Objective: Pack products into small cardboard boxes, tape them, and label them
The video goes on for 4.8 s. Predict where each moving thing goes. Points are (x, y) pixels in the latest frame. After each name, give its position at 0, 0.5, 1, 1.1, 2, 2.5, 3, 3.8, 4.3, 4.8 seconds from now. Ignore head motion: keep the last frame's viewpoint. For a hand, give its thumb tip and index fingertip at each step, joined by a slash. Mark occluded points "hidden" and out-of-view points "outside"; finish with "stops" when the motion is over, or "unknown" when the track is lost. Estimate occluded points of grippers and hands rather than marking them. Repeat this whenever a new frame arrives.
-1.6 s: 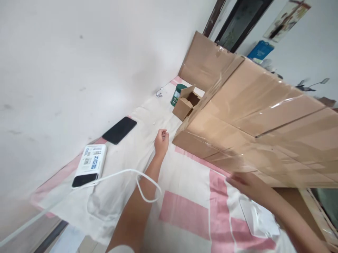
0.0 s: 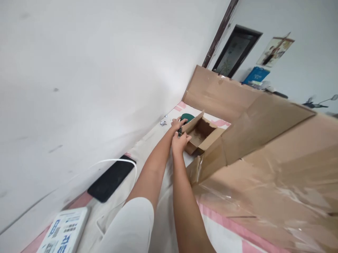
small cardboard box with notched flaps: (202, 135) (194, 132) (174, 209) outside hidden hidden hidden hidden hidden hidden
green canister: (185, 122) (166, 130) outside outside hidden hidden hidden hidden hidden hidden
left hand: (183, 116)/(181, 116) (166, 126)/(161, 122) outside outside unknown
right hand: (178, 134)/(183, 131) (177, 139)/(171, 138) outside outside unknown

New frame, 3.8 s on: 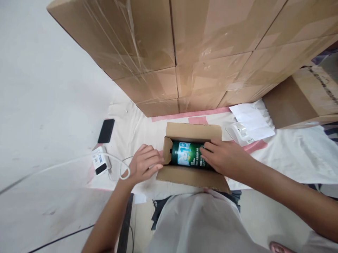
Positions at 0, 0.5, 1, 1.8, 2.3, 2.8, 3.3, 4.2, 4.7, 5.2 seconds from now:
green canister: (189, 155) (197, 156) (197, 156) (197, 156) hidden hidden hidden hidden hidden hidden
left hand: (162, 166)/(165, 163) (176, 164)/(168, 156) (167, 179)/(164, 162) (155, 167)/(171, 151) (178, 174)/(184, 157) (181, 175)/(186, 158) (181, 174)/(186, 158) (179, 174)/(187, 158) (180, 174)/(187, 158) (219, 185)/(214, 168)
right hand: (205, 155)/(207, 155) (213, 159)/(218, 156) (219, 157)/(224, 160) (216, 170)/(222, 139) (228, 151)/(228, 135) (244, 136)/(247, 140) (243, 132)/(252, 140) (252, 141)/(257, 153) (250, 145)/(254, 158) (244, 193)/(234, 194)

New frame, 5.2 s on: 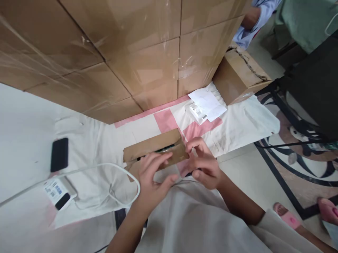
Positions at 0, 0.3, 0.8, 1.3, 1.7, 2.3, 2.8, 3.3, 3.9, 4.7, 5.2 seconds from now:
small cardboard box with notched flaps: (156, 152) (156, 152) (152, 154) (155, 152) (154, 152) (155, 154) (156, 154) (158, 156) (157, 155) (158, 154) (158, 159)
left hand: (176, 173)/(172, 158) (165, 191)/(164, 194) (152, 167)/(145, 167) (154, 166)/(143, 165) (154, 164)/(149, 164) (152, 159)/(150, 144) (149, 145)/(149, 140) (150, 145)/(150, 141) (150, 144)/(150, 141) (149, 146)/(147, 141) (148, 149)/(149, 143)
right hand: (192, 173)/(190, 176) (177, 170)/(179, 169) (162, 152)/(159, 129) (161, 152)/(160, 129) (161, 152)/(160, 128) (161, 153)/(160, 129) (175, 142)/(170, 128) (213, 94)/(207, 91) (214, 94)/(213, 94) (185, 143)/(186, 146) (184, 152)/(175, 136)

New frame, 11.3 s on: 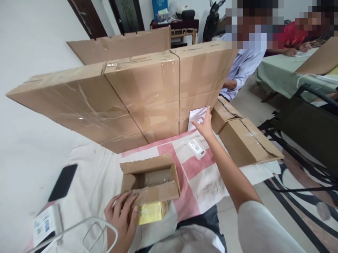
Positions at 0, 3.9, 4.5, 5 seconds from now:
small cardboard box with notched flaps: (149, 181) (156, 175) (145, 175) (136, 192)
yellow snack carton: (152, 212) (152, 212) (112, 246) (114, 185)
left hand: (134, 206)/(135, 196) (135, 202)/(129, 188) outside/(85, 242) (75, 197)/(99, 182)

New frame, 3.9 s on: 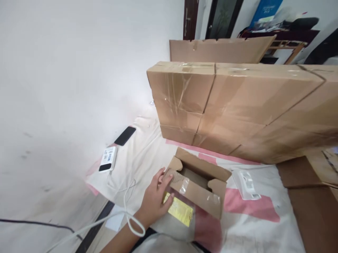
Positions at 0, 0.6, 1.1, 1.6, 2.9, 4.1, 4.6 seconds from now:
small cardboard box with notched flaps: (196, 183) (188, 176) (178, 186) (185, 183) (185, 178) (181, 177) (181, 176)
yellow snack carton: (178, 209) (150, 215) (178, 171) (185, 186) (182, 186) (180, 183) (179, 178)
left hand: (169, 192)/(171, 177) (125, 194)/(136, 195) (159, 163)/(164, 158) (177, 179)/(176, 175) (164, 184)/(165, 176) (163, 184)/(166, 174) (163, 177)/(168, 170)

